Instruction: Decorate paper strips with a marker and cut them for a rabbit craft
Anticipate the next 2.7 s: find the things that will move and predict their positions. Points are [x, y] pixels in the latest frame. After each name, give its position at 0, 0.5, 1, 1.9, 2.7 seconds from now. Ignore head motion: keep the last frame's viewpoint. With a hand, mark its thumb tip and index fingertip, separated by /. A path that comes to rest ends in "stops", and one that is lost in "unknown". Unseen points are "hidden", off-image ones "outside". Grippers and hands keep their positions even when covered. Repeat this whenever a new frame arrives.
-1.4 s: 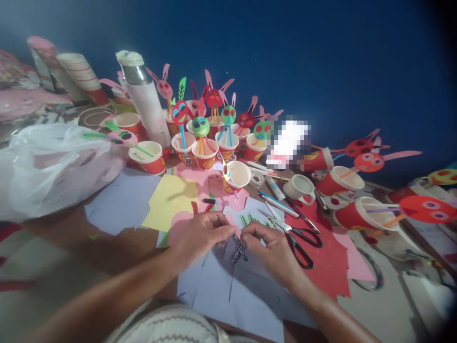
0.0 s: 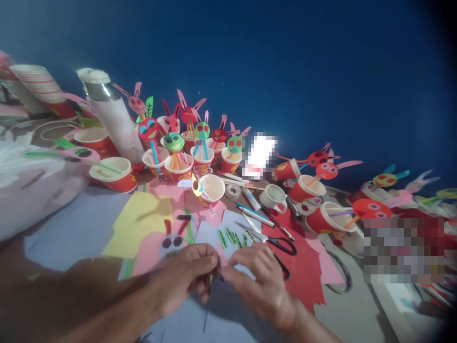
small paper strip with black leaf pattern: [213, 277] [217, 264] [209, 245] [209, 245] hidden
narrow pale paper strip: hidden hidden [231, 278] [240, 286] [228, 267]
left hand: [220, 255]/[211, 267] [222, 305]/[227, 284] [225, 292]/[231, 282] [225, 281]/[224, 291] [227, 260]/[227, 265]
right hand: [240, 271]/[226, 273] [241, 259]/[236, 259] [241, 253]/[233, 250] [269, 224]/[265, 224] [235, 265]/[236, 262]

